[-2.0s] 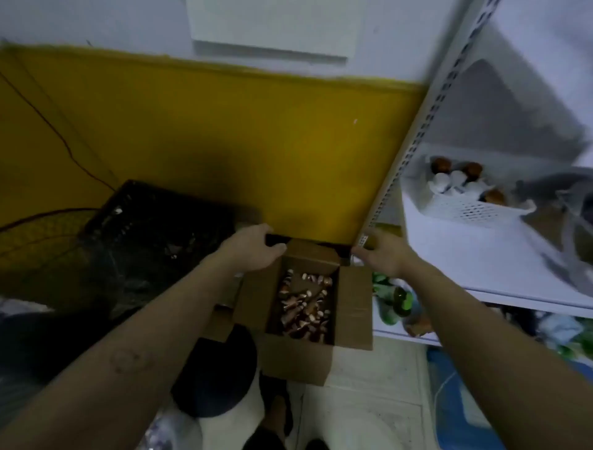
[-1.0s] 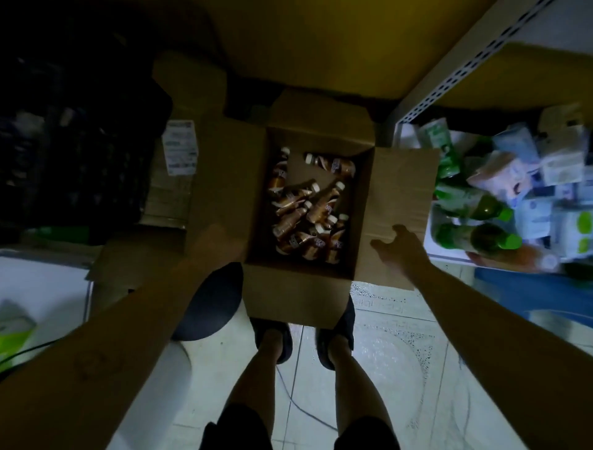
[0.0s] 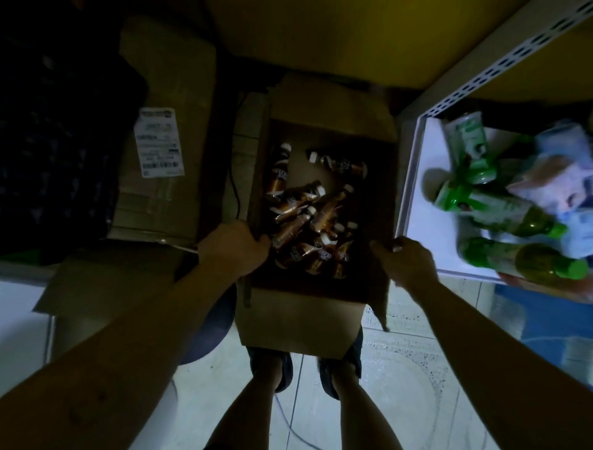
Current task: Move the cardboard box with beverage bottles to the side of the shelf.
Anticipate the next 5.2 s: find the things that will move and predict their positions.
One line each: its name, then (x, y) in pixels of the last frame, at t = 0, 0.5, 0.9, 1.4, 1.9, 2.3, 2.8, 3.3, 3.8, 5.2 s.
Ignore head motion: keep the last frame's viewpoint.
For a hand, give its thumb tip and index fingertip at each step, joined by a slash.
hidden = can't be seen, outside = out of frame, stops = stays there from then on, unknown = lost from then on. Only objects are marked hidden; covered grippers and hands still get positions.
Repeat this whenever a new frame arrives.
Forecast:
open cardboard box: (320, 213) (318, 215) (330, 218) (372, 225) hidden hidden hidden hidden hidden hidden
left hand: (266, 233)/(250, 247) (259, 224)/(247, 224) (249, 187)/(221, 180) unknown
right hand: (371, 237)/(384, 247) (392, 254)/(397, 261) (482, 257)/(482, 273) unknown

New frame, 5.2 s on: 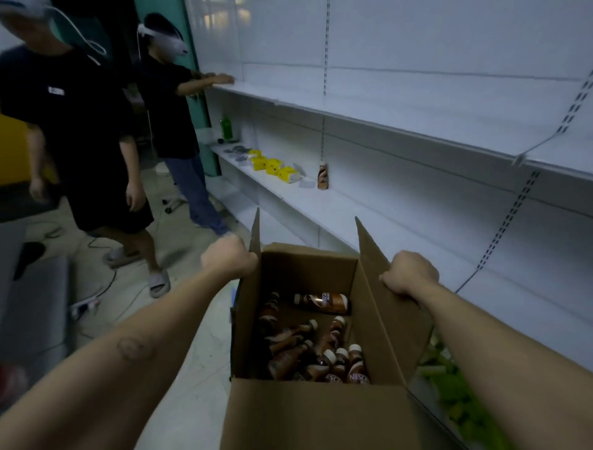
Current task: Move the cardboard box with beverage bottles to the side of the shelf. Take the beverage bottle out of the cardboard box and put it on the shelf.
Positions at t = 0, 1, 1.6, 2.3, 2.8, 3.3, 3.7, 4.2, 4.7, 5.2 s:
open cardboard box: (320, 343) (280, 298) (319, 347) (356, 409) (326, 402) (311, 419) (306, 409) (297, 403) (299, 418) (299, 420)
left hand: (247, 257)/(239, 262) (255, 235)/(245, 237) (324, 267)/(319, 265) (398, 335)/(389, 321) (378, 365)/(372, 355) (348, 387)/(344, 378) (336, 379)/(335, 372) (340, 363)/(343, 355) (319, 376)/(342, 380) (322, 375)/(339, 386)
right hand: (387, 273)/(394, 277) (325, 284)/(335, 294) (351, 375)/(344, 385) (342, 442)/(332, 448) (292, 415)/(287, 414) (280, 428)/(275, 424) (274, 411)/(270, 411) (253, 406)/(250, 414) (278, 396)/(268, 423) (271, 401)/(267, 424)

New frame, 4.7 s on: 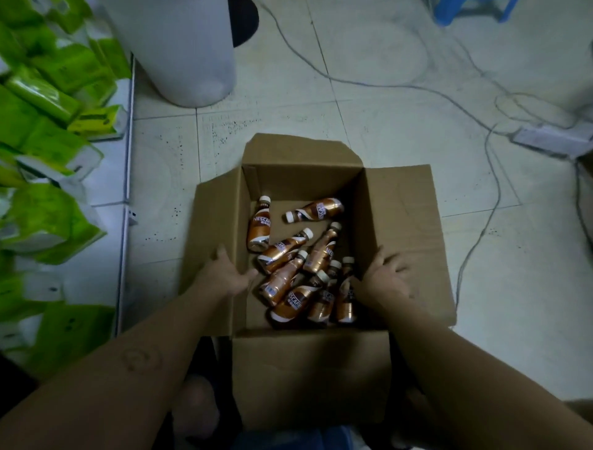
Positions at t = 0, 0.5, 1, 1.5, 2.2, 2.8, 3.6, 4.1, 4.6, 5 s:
brown Nescafe bottle: (281, 279) (281, 279) (288, 277) (293, 283) (267, 167) hidden hidden hidden hidden hidden
brown Nescafe bottle: (296, 301) (296, 301) (296, 301) (297, 305) (308, 235) hidden hidden hidden hidden hidden
left hand: (255, 271)/(215, 243) (248, 272)/(228, 242) (284, 294)/(291, 261) (290, 289)/(288, 258) (247, 229)/(230, 170) unknown
right hand: (351, 277)/(386, 243) (367, 278)/(384, 248) (306, 286)/(316, 279) (308, 276)/(322, 277) (296, 182)/(328, 186) unknown

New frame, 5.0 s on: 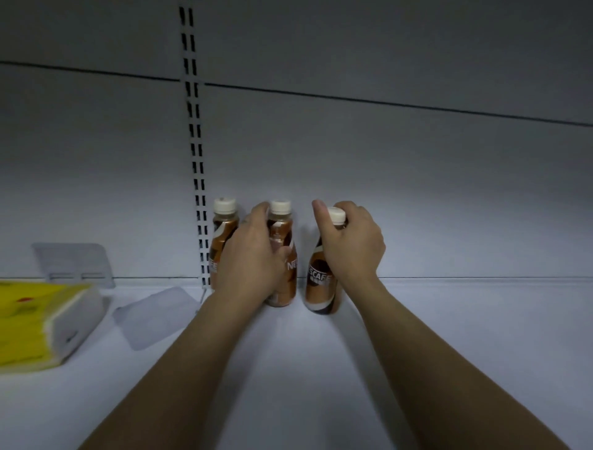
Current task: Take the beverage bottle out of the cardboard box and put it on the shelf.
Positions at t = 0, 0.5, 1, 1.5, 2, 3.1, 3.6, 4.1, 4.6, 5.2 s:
brown Nescafe bottle: (281, 255) (279, 254) (268, 252) stops
brown Nescafe bottle: (324, 264) (320, 258) (300, 254) (300, 254) (295, 250) stops
left hand: (289, 246)/(270, 203) (291, 252)/(278, 208) (280, 250)/(263, 206) (277, 249)/(259, 212) (521, 340)/(485, 283) outside outside outside outside outside
right hand: (319, 200)/(329, 215) (307, 255)/(322, 254) (289, 287)/(312, 261) (289, 290)/(318, 269) (537, 346)/(570, 290) unknown

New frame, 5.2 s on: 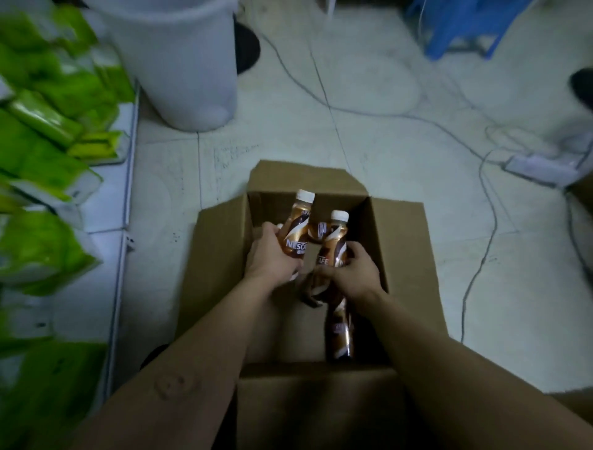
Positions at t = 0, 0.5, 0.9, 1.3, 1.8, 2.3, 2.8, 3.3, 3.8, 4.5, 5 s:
brown Nescafe bottle: (294, 232) (221, 115) hidden hidden hidden hidden hidden hidden hidden hidden hidden
brown Nescafe bottle: (328, 257) (355, 138) hidden hidden hidden hidden hidden hidden hidden hidden hidden
left hand: (305, 261)/(283, 231) (278, 207)/(193, 110) unknown
right hand: (317, 268)/(337, 244) (314, 208)/(353, 72) unknown

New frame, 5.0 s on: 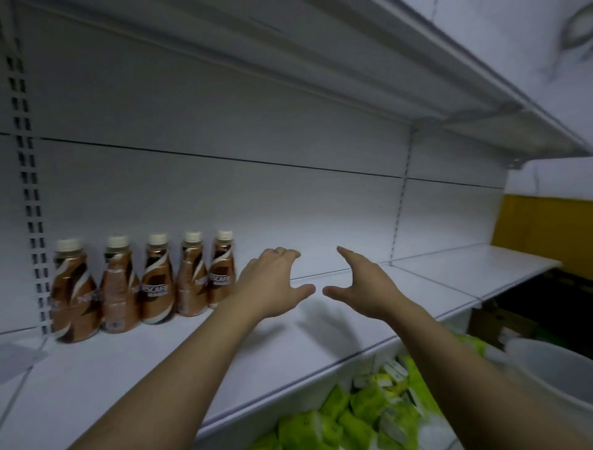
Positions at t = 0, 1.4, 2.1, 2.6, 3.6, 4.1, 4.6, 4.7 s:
left hand: (315, 281)/(299, 247) outside outside outside outside outside outside outside
right hand: (321, 286)/(339, 243) outside outside outside outside outside outside outside

